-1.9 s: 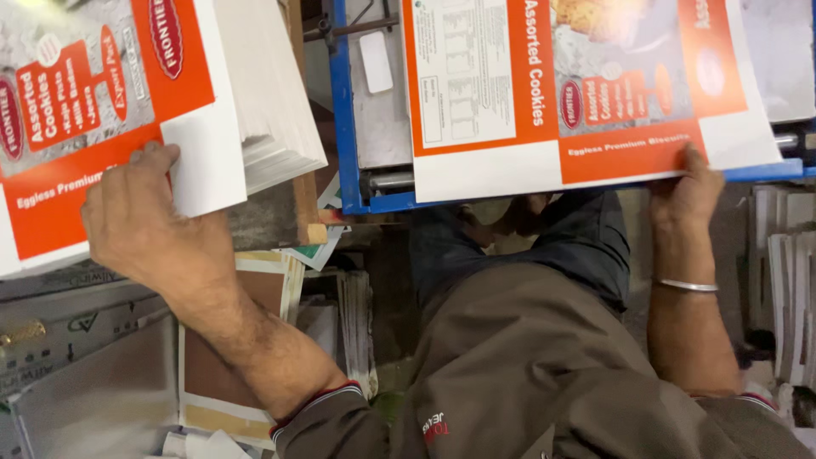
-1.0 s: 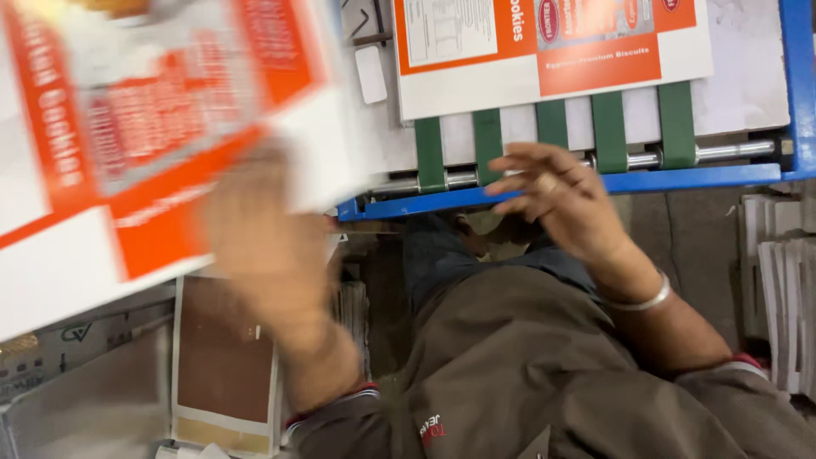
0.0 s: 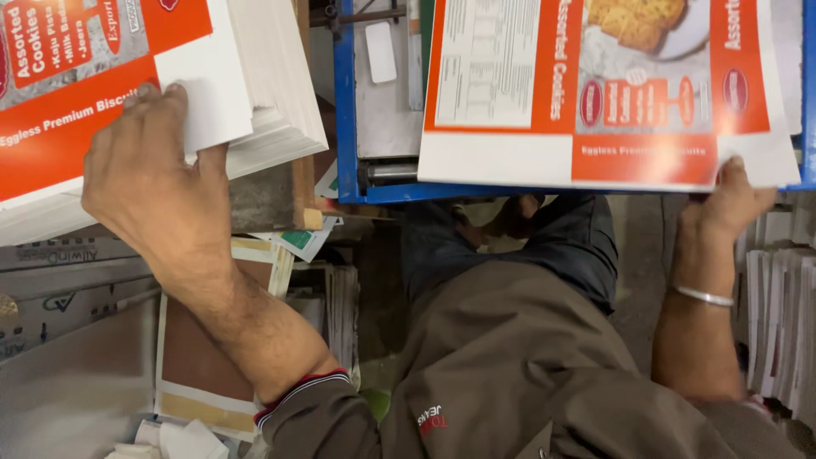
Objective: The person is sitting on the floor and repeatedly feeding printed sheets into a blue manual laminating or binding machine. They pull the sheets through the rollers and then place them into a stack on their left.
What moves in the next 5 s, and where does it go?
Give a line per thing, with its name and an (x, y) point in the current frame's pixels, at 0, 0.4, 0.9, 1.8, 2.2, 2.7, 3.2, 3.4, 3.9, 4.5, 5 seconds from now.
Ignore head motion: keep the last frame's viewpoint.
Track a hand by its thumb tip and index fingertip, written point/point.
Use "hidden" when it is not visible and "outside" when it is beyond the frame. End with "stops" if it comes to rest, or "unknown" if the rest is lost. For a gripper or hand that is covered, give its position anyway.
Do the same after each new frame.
orange printed cookie box sheet: (606, 83) (592, 109) (611, 86) (653, 17) (653, 17) (653, 17) hidden hidden hidden hidden hidden
orange printed cookie box sheet: (108, 70) (132, 63) (130, 64) (44, 62) (233, 135) (515, 85) (600, 87) (588, 106) (607, 81) (625, 29) (625, 29)
orange printed cookie box sheet: hidden hidden hidden (185, 79) (185, 79) (185, 79) (87, 89) (109, 67) (111, 56) (93, 31) (268, 121)
left hand: (207, 148)/(175, 103) (192, 152)/(172, 123) (185, 157)/(176, 133) (92, 132)/(90, 100) (462, 186)/(452, 134) (308, 172)/(237, 111) (191, 142)/(162, 114) (181, 136)/(159, 121) (189, 138)/(166, 122) (154, 165)/(119, 121) (469, 202)/(459, 150)
right hand: (731, 160)/(754, 127) (712, 235)/(733, 209) (721, 163)/(743, 142) (627, 168)/(611, 161) (554, 174)/(525, 151) (700, 113)/(723, 80) (728, 184)/(751, 153) (713, 218)/(734, 191) (714, 148)/(726, 132) (660, 166)/(651, 159) (537, 200)/(511, 172)

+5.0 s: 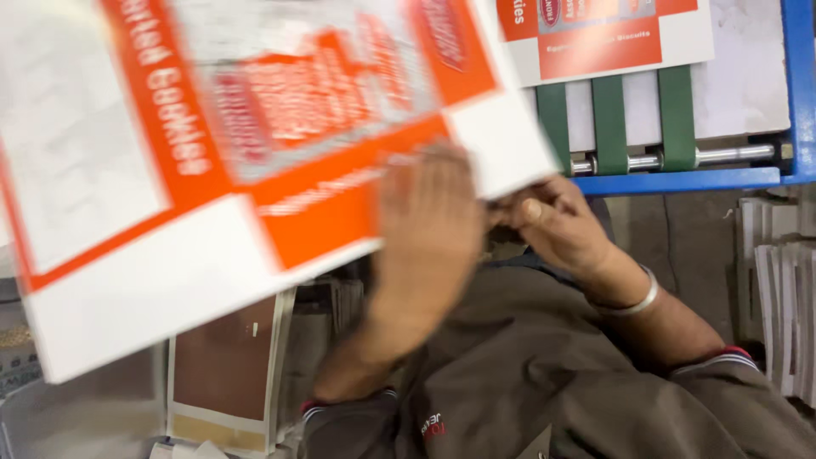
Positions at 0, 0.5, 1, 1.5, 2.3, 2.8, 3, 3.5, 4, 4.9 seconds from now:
orange printed cookie box sheet: (255, 140) (524, 100) (551, 155) (544, 130) (552, 55) (559, 26) (559, 26) (559, 26) hidden hidden
orange printed cookie box sheet: hidden (122, 102) (122, 102) (122, 102) (122, 102) (76, 77) (71, 93) (211, 128) (535, 79) (556, 75)
orange printed cookie box sheet: hidden hidden hidden hidden hidden hidden hidden outside outside (94, 84)
left hand: (462, 206)/(448, 156) (471, 253)/(457, 234) (437, 223)/(419, 213) (421, 199)/(404, 191) (444, 269)/(439, 252) (201, 157)/(168, 114) (194, 196)/(176, 166) (397, 195)/(377, 140) (257, 182)/(191, 132) (210, 163)/(185, 142)
right hand: (528, 201)/(502, 175) (689, 154)/(702, 135) (707, 241)/(726, 218) (718, 195)/(731, 178) (671, 115)/(658, 116) (642, 150)/(625, 147) (631, 180)/(616, 176) (491, 209)/(461, 171) (678, 107)/(707, 89) (674, 127)/(684, 110)

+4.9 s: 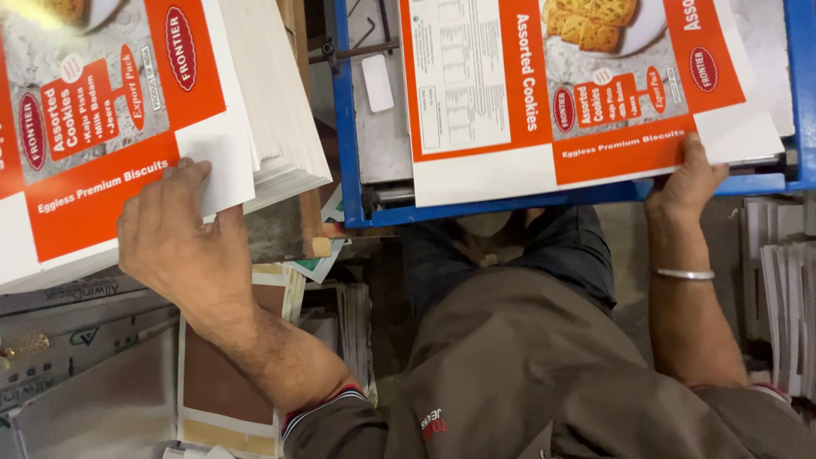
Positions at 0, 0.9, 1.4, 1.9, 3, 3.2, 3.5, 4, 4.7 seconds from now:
orange printed cookie box sheet: (574, 89) (580, 56) (580, 56) hidden hidden hidden hidden hidden hidden
orange printed cookie box sheet: (108, 121) (60, 113) (209, 232) (552, 84) (574, 82) (582, 55) (582, 55) (582, 55) hidden
orange printed cookie box sheet: hidden (202, 133) (202, 133) (93, 161) (102, 110) (93, 108) (57, 103) (262, 155) (581, 73)
orange printed cookie box sheet: hidden hidden hidden hidden hidden hidden (185, 130) (185, 130) (89, 155)
left hand: (224, 191)/(200, 173) (131, 187)/(117, 147) (506, 239)/(479, 174) (229, 184)/(191, 140) (215, 183)/(192, 163) (213, 210)/(186, 167) (114, 189)/(95, 155) (488, 228)/(463, 151) (206, 195)/(188, 153)
right hand: (691, 132)/(701, 114) (592, 150)/(574, 139) (537, 148)/(522, 117) (726, 105)/(755, 79) (670, 138)/(664, 129) (644, 153)/(631, 148) (614, 164)/(601, 156) (498, 182)/(484, 163) (725, 102)/(753, 64)

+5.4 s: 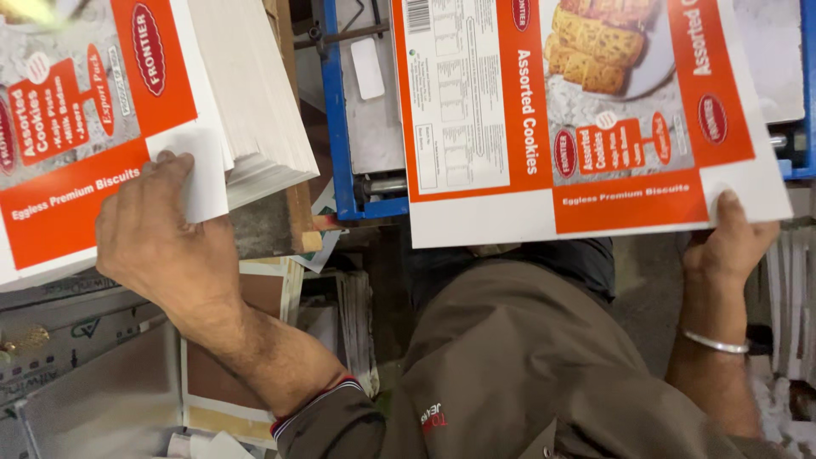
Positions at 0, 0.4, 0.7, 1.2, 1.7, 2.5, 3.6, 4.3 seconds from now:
orange printed cookie box sheet: (580, 108) (581, 82) (563, 50) (563, 50) (563, 50) hidden hidden hidden
orange printed cookie box sheet: (96, 115) (87, 115) (76, 108) (63, 105) (250, 148) (597, 81) (577, 64) (577, 64)
orange printed cookie box sheet: hidden hidden hidden hidden outside (90, 121) (101, 117) (259, 164)
left hand: (192, 187)/(183, 164) (207, 173)/(187, 159) (198, 187)/(182, 162) (148, 189)/(133, 153) (480, 231)/(459, 169) (206, 185)/(184, 154) (212, 197)/(182, 172) (487, 211)/(473, 166)
right hand: (726, 194)/(748, 163) (711, 126)/(723, 105) (665, 142)/(650, 137) (609, 133)/(593, 122) (486, 163)/(466, 129) (734, 152)/(764, 125) (669, 142)/(655, 139) (528, 188)/(502, 168)

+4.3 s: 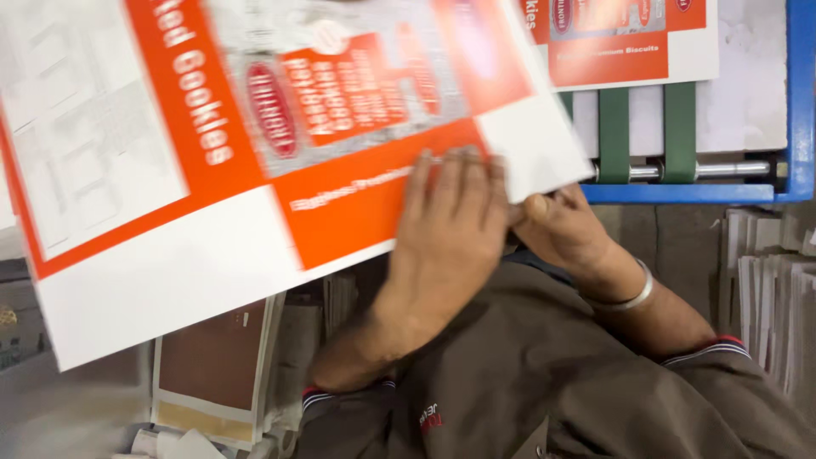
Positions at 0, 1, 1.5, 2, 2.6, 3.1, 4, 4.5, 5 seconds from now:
orange printed cookie box sheet: (274, 140) (586, 104) (579, 121) (570, 88) (560, 49) (560, 49) hidden hidden hidden
orange printed cookie box sheet: hidden (116, 102) (121, 78) (109, 76) (16, 52) (282, 128) (589, 101) (580, 108) (567, 78)
orange printed cookie box sheet: hidden hidden hidden hidden (148, 83) (148, 83) (117, 76) (94, 64) (99, 46)
left hand: (493, 204)/(483, 158) (205, 182)/(183, 142) (192, 170)/(177, 152) (199, 161)/(180, 144) (62, 134)/(33, 98) (510, 218)/(483, 142) (222, 131)/(183, 103) (193, 144)/(155, 102) (205, 118)/(159, 88)
right hand: (531, 185)/(506, 166) (710, 181)/(731, 155) (705, 210)/(727, 183) (661, 154)/(656, 148) (606, 157)/(591, 148) (551, 114)/(538, 78) (703, 186)/(728, 161) (696, 185)/(714, 162) (644, 141)/(634, 132)

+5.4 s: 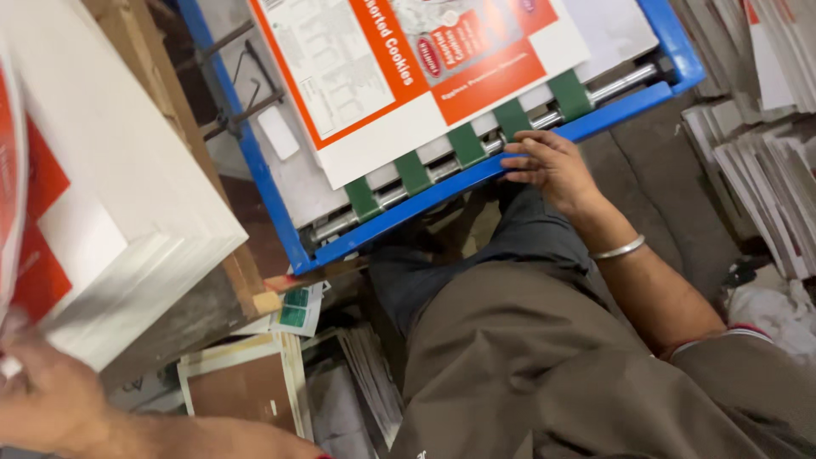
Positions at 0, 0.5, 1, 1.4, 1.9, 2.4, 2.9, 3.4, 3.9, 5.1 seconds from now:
orange printed cookie box sheet: (10, 179) (75, 177) (285, 115) (470, 78) (454, 134) (441, 103) (390, 85) (390, 85) (390, 85) hidden
orange printed cookie box sheet: (61, 223) (61, 223) (61, 223) (63, 217) (19, 261) (9, 279) outside outside (290, 186) (483, 93)
orange printed cookie box sheet: hidden hidden hidden hidden hidden hidden (74, 246) (74, 246) (74, 246) (26, 263)
left hand: (36, 329)/(16, 304) (158, 281)/(144, 277) (282, 302)/(230, 262) (99, 295)/(62, 279) (112, 311)/(83, 310) (121, 303)/(91, 306) (27, 318)/outside (112, 306)/(67, 273) (330, 312)/(263, 278) (119, 301)/(90, 290)
right hand: (529, 140)/(517, 135) (428, 179)/(401, 164) (528, 82)/(523, 64) (599, 94)/(606, 78) (632, 150)/(642, 122) (586, 89)/(584, 78) (565, 115)/(560, 108) (476, 144)/(455, 132) (511, 83)/(504, 55) (608, 94)/(615, 74)

